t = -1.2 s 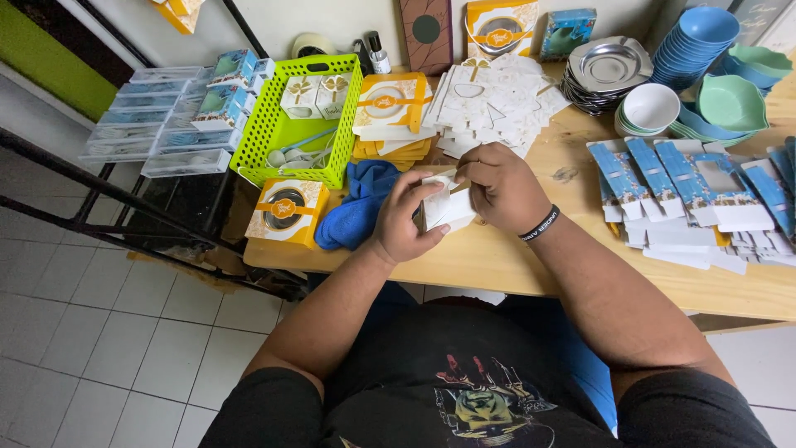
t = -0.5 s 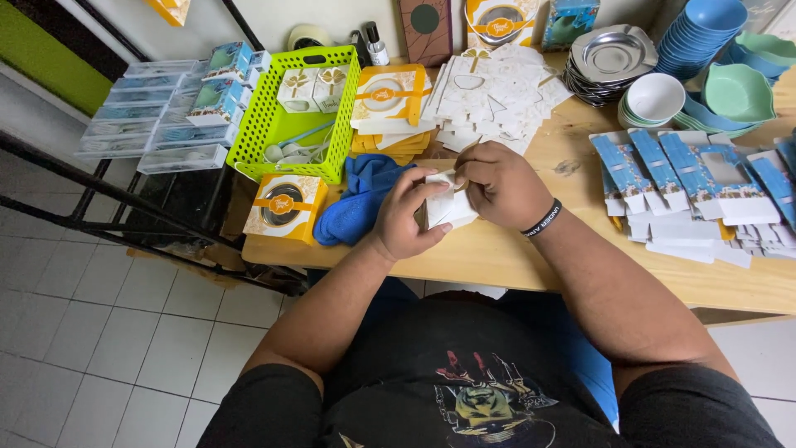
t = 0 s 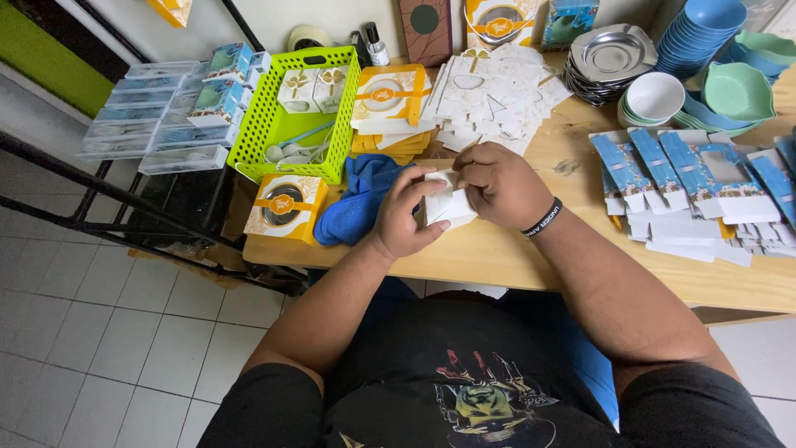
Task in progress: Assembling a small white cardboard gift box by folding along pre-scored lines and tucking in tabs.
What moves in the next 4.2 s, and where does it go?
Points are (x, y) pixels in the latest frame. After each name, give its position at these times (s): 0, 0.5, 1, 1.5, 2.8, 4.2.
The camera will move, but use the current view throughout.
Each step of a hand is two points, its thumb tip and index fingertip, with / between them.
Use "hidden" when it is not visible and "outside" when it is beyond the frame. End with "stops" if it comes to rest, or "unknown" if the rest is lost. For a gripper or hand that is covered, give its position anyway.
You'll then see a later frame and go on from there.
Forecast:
left hand: (448, 221)/(443, 185) (451, 226)/(444, 185) (456, 230)/(444, 188) (452, 223)/(436, 185) (456, 220)/(429, 177) (451, 213)/(426, 184)
right hand: (466, 177)/(461, 186) (464, 187)/(459, 182) (468, 189)/(460, 189) (462, 185)/(452, 186) (469, 177)/(465, 173) (462, 176)/(455, 161)

